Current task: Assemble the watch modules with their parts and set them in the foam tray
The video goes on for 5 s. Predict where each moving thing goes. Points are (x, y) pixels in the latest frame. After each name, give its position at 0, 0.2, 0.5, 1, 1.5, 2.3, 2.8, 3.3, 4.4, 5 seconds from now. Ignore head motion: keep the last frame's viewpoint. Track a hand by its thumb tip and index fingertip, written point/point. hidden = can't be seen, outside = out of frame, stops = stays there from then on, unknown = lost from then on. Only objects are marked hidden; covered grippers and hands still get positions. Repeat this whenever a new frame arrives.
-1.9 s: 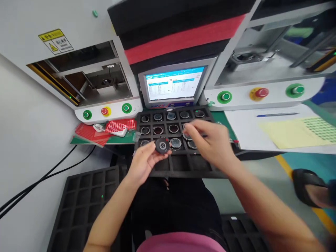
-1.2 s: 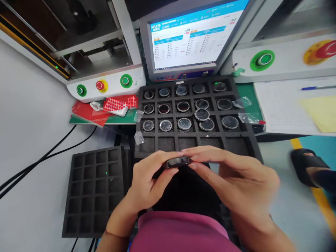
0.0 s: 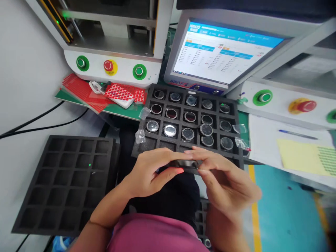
round black watch module: (187, 164) (177, 155) (129, 133) (125, 136) (143, 143) (151, 147) (141, 144) (147, 144) (147, 143) (148, 146)
round black watch module: (206, 130) (206, 130) (206, 130) (206, 130) (206, 130) (206, 130) (206, 130) (206, 130) (206, 130) (208, 144)
clear protective film: (145, 113) (145, 113) (145, 113) (143, 118) (151, 156) (145, 148) (140, 144) hidden hidden hidden
left hand: (182, 168)/(194, 162) (161, 155)/(170, 148) (122, 130)/(127, 131) (120, 131)/(122, 133) (136, 135)/(147, 139) (142, 150)/(151, 139) (140, 146)/(139, 144) (149, 145)/(152, 146) (149, 154)/(156, 150) (181, 156)/(186, 160)
right hand: (194, 166)/(193, 169) (180, 165)/(178, 171) (150, 120)/(153, 109) (147, 113)/(154, 94) (161, 156)/(178, 139) (152, 152)/(167, 134) (186, 149)/(206, 143) (205, 159)/(223, 154) (225, 135)/(244, 123) (209, 149)/(218, 128)

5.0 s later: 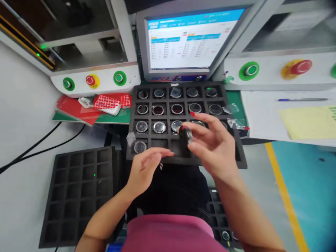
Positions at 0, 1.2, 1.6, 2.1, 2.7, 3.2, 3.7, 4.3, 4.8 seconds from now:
round black watch module: (185, 135) (172, 172) (172, 168) (168, 167) (105, 147) (112, 150) (130, 152) (134, 151) (147, 151)
clear protective film: (131, 139) (131, 139) (131, 139) (131, 139) (131, 139) (125, 139) (132, 161) (137, 154) (144, 153)
left hand: (162, 153)/(171, 155) (168, 175)/(169, 166) (166, 172)/(168, 164) (166, 172)/(165, 164) (105, 144)/(107, 146) (110, 147)/(116, 147) (118, 149)/(134, 147) (117, 157)/(139, 150) (142, 156)/(149, 151)
right hand: (184, 140)/(193, 118) (179, 171)/(182, 165) (178, 169)/(184, 160) (174, 168)/(179, 153) (145, 145)/(141, 129) (131, 137)/(122, 124) (136, 155)/(141, 133) (143, 156)/(149, 136) (146, 153)/(159, 135)

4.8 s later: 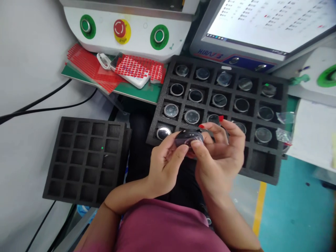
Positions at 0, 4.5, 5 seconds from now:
clear protective film: hidden (121, 139) (148, 148)
left hand: (191, 145)/(197, 140) (120, 136)/(118, 134) (142, 145)/(140, 148)

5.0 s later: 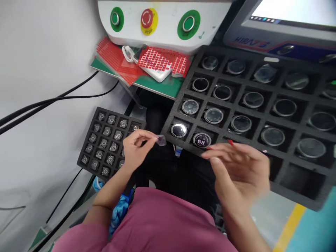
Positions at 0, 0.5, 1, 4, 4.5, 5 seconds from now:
clear protective film: (161, 140) (201, 174) (222, 163) (222, 171) (219, 172) (227, 170)
left hand: (155, 136)/(153, 139) (191, 169)/(193, 174) (214, 167)/(208, 163) (230, 185)/(229, 176) (226, 187)/(227, 177) (227, 178)/(231, 175)
right hand: (211, 155)/(235, 145) (200, 169)/(210, 140) (213, 165)/(265, 148) unknown

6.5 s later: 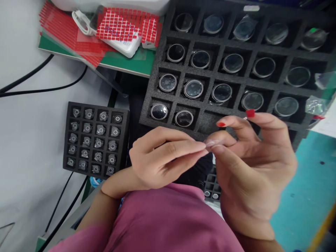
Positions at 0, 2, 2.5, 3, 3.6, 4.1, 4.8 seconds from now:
clear protective film: (211, 144) (240, 174) (235, 165) (227, 161) (228, 152) (228, 150) (216, 148)
left hand: (204, 149)/(214, 154) (231, 173)/(227, 171) (221, 162)/(222, 166) (232, 170)/(223, 165) (219, 155)/(221, 150) (220, 153)/(225, 148) (196, 132)/(200, 135)
right hand: (202, 150)/(255, 119) (228, 172)/(285, 160) unknown

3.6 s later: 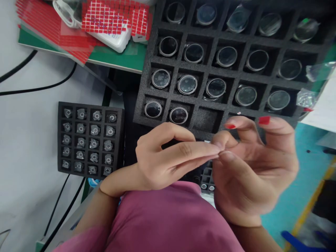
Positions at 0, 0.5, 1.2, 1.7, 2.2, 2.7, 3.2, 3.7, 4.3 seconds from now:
clear protective film: (222, 150) (221, 149) (209, 147) (209, 143) (208, 144) (212, 144) (207, 143) stops
left hand: (212, 154)/(214, 150) (213, 152)/(218, 147) (189, 131)/(193, 134) (203, 149)/(210, 147) (199, 145)/(199, 144) (202, 146)/(207, 146) (195, 147)/(201, 145) (200, 140)/(198, 143) (196, 145)/(205, 148)
right hand: (209, 153)/(267, 125) (207, 152)/(270, 127) (210, 150)/(276, 129) (205, 152)/(266, 131) (199, 152)/(253, 131) (205, 149)/(252, 127) (197, 152)/(249, 129) (201, 149)/(248, 126) (200, 147)/(245, 127)

